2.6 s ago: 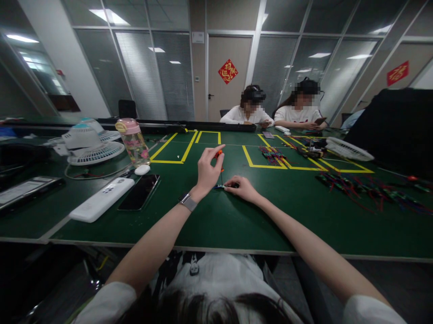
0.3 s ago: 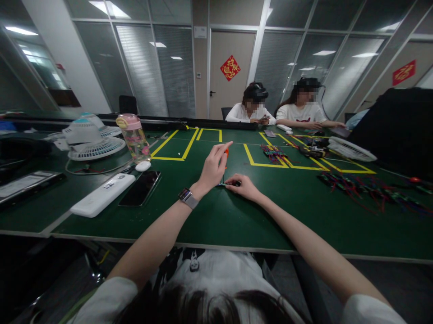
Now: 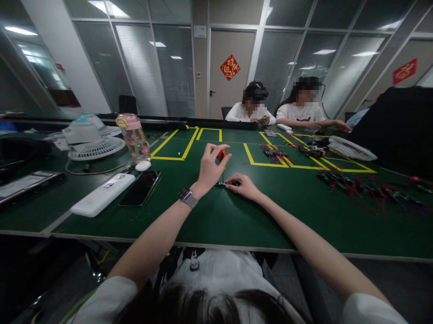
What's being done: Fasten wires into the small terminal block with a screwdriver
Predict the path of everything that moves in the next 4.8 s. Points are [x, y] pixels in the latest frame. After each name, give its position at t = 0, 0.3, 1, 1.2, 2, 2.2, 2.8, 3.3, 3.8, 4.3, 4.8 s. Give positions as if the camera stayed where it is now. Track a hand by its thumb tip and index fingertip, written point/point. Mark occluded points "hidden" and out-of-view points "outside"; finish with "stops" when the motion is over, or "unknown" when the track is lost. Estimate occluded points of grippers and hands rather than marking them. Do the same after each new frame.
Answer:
left hand: [229, 154]/[230, 147] [225, 153]/[227, 142] [227, 152]/[232, 142] [227, 153]/[233, 143] [227, 154]/[227, 144] [221, 150]/[227, 141] [228, 153]/[228, 146] [225, 152]/[227, 147] [228, 153]/[230, 144] [223, 150]/[226, 145] [221, 150]/[225, 142]

